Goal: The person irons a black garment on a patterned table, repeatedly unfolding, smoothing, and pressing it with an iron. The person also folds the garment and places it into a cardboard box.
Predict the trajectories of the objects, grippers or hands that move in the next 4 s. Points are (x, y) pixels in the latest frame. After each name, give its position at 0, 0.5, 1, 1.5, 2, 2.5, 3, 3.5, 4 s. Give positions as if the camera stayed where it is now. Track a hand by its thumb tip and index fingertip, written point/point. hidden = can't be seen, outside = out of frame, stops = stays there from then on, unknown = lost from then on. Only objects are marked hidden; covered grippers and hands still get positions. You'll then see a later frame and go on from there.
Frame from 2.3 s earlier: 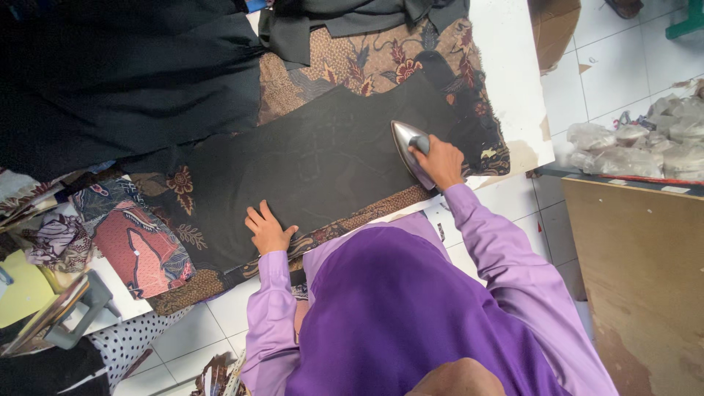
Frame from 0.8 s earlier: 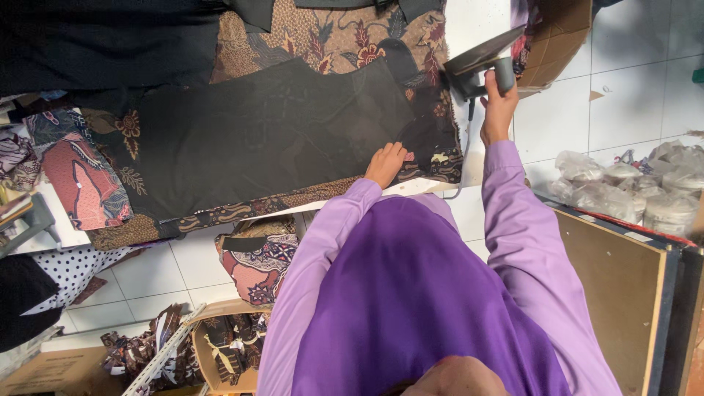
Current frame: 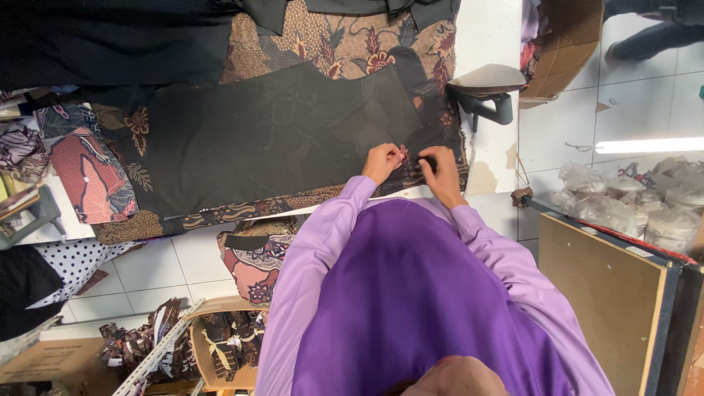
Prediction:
batik panel with black lining: (286, 137) (272, 135) (235, 152) (221, 161) (212, 160) (219, 162) (234, 201) (300, 295) (253, 327)
left hand: (401, 157)/(397, 158) (381, 137)/(377, 136) (240, 132)/(240, 132) (172, 213)/(177, 216) (241, 166)/(232, 166) (277, 165)/(266, 160) (279, 233)/(273, 223) (265, 354)/(263, 346) (204, 378)/(203, 375)
right hand: (424, 162)/(425, 155) (395, 154)/(394, 140) (385, 147)/(383, 102) (383, 150)/(379, 101) (382, 147)/(376, 98) (384, 150)/(380, 101) (300, 214)/(269, 209) (277, 284)/(271, 276) (221, 299)/(213, 301)

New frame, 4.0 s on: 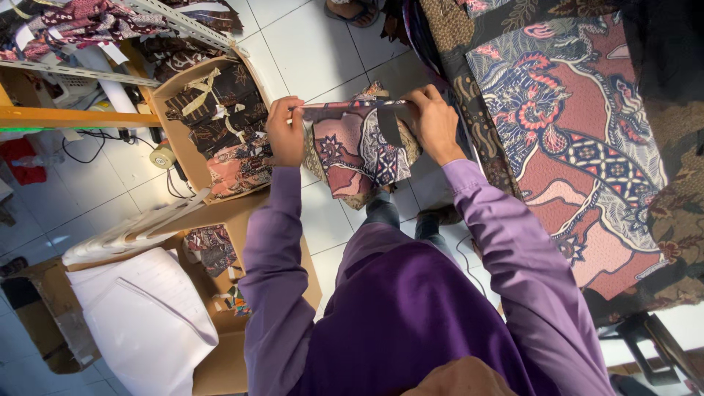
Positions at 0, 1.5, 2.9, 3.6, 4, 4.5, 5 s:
batik panel with black lining: (354, 143) (341, 67) stops
pink batik panel: (572, 154) (543, 103) (542, 108) (546, 107) (545, 106) (546, 103) (536, 108)
large black fabric: (671, 55) (671, 55) (671, 55) outside outside outside outside
left hand: (298, 109)/(300, 106) (488, 78)/(478, 33) outside outside outside outside outside
right hand: (409, 111)/(405, 101) (600, 223)/(642, 233) (592, 153)/(636, 168) (592, 153)/(635, 169) (593, 154)/(635, 169) (589, 154)/(629, 170) (579, 157)/(620, 172)

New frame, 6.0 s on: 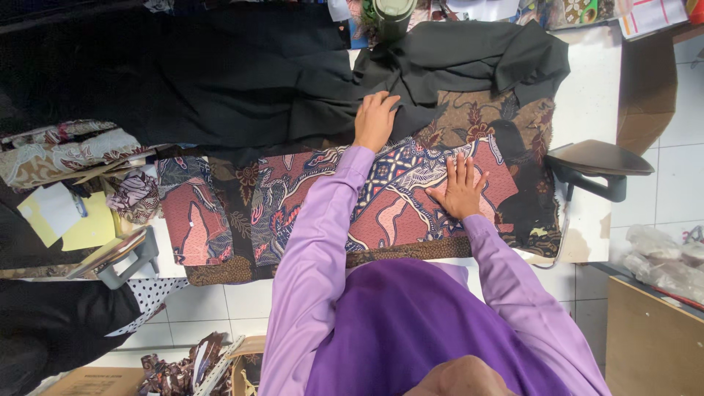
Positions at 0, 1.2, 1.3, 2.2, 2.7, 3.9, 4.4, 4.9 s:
pink batik panel: (385, 195) (403, 197) (406, 195) (355, 206) stops
crumpled charcoal fabric: (462, 64) (462, 53) (466, 50) (449, 82) (444, 97) (467, 84) (452, 65) (444, 70)
large black fabric: (225, 82) (225, 82) (225, 82) (225, 82) (225, 82) (225, 82) (225, 82) (238, 96)
left hand: (394, 111)/(395, 99) (441, 118)/(450, 103) (446, 115)/(459, 101) (403, 162)/(413, 158) (368, 149)/(378, 141) (370, 57)/(372, 52) (357, 149)/(360, 141) (193, 148)/(185, 158)
right hand: (426, 191)/(451, 158) (426, 189)/(451, 157) (426, 189)/(451, 157) (402, 180)/(428, 146) (466, 158)/(462, 147) (550, 105)/(540, 104) (534, 61)/(528, 47) (478, 127)/(503, 88)

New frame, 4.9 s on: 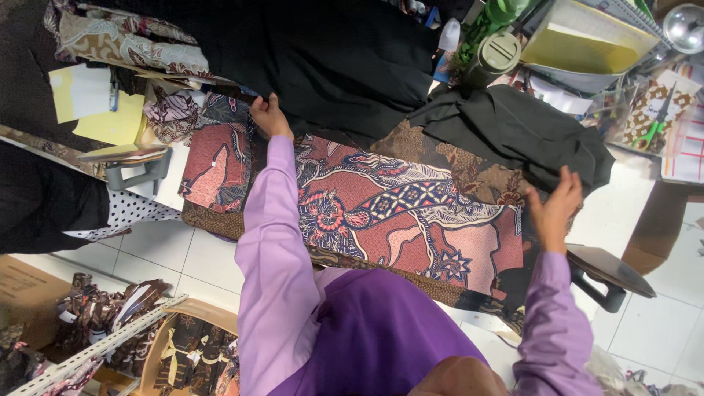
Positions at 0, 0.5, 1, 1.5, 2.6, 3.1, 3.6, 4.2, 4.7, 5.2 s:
black lining piece: hidden hidden hidden hidden (205, 13) (359, 128) (361, 218) (395, 210) (420, 209) (428, 208)
large black fabric: (324, 66) (321, 65) (320, 67) (325, 62) (317, 51) (330, 60) stops
left hand: (272, 87)/(259, 92) (268, 90)/(271, 94) (271, 90)/(264, 95) (286, 61)/(286, 71) (200, 29)/(205, 14) (391, 153)/(386, 149) (366, 163)/(371, 153) (402, 231)/(423, 262) (375, 199)/(383, 198) (351, 164)/(363, 162)
right hand: (527, 191)/(567, 169) (466, 232)/(475, 218) (442, 236)/(446, 223) (437, 241)/(440, 230) (430, 244)/(431, 233) (427, 226)/(444, 196) (384, 272)/(387, 246) (434, 238)/(435, 219) (474, 250)/(478, 223) (504, 237)/(501, 220)

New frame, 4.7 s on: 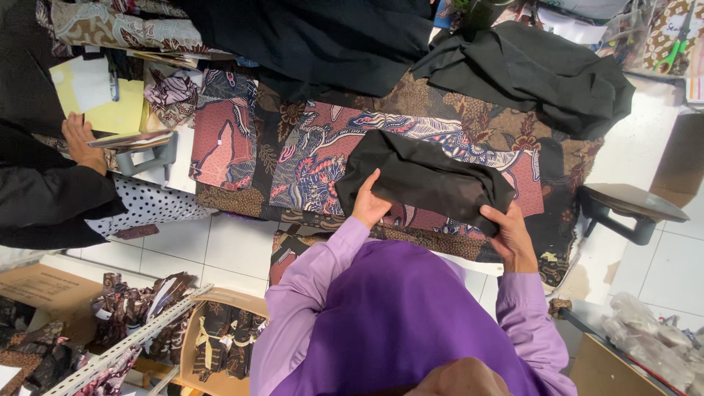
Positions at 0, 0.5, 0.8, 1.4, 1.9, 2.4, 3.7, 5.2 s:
black lining piece: (424, 178) (432, 175) (426, 168) (415, 165) (417, 164) (416, 163) (434, 123) (421, 174)
left hand: (378, 175)/(386, 173) (349, 142)/(361, 138) (331, 133)/(342, 132) (323, 130)/(329, 128) (322, 130)/(326, 131) (321, 131)/(326, 132) (285, 74)/(289, 68) (294, 191)/(282, 186)
right hand: (482, 210)/(484, 183) (512, 193)/(507, 176) (523, 190)/(518, 179) (526, 179)/(519, 171) (527, 176)/(521, 171) (529, 174)/(522, 170) (589, 160)/(580, 150) (514, 224)/(527, 223)

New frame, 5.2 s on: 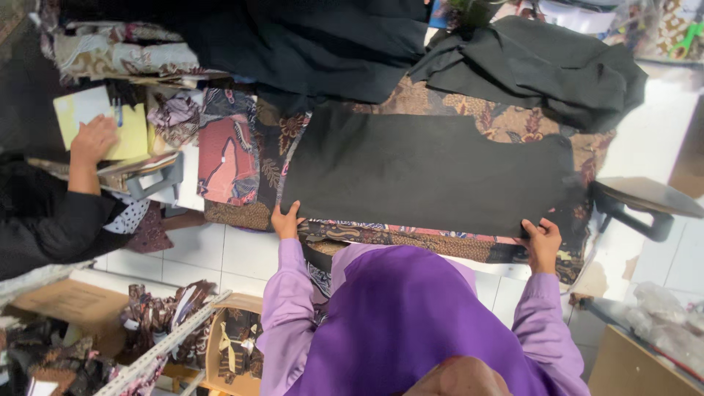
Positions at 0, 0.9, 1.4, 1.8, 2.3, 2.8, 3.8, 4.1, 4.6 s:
black lining piece: (424, 173) (425, 186) (419, 183) (411, 184) (415, 186) (412, 186) (429, 187) (429, 187) (424, 184)
left hand: (298, 200)/(286, 196) (298, 205)/(287, 207) (336, 173)/(328, 156) (334, 150)/(322, 126) (357, 155)/(349, 128) (333, 146)/(317, 128) (360, 201)/(346, 162) (359, 200)/(343, 161) (349, 182)/(333, 143)
right hand: (524, 216)/(537, 213) (529, 229)/(551, 224) (498, 191)/(512, 174) (489, 191)/(505, 169) (489, 193)/(506, 171) (490, 193)/(506, 170) (504, 192)/(519, 174) (506, 193)/(521, 177) (473, 206)/(481, 188)

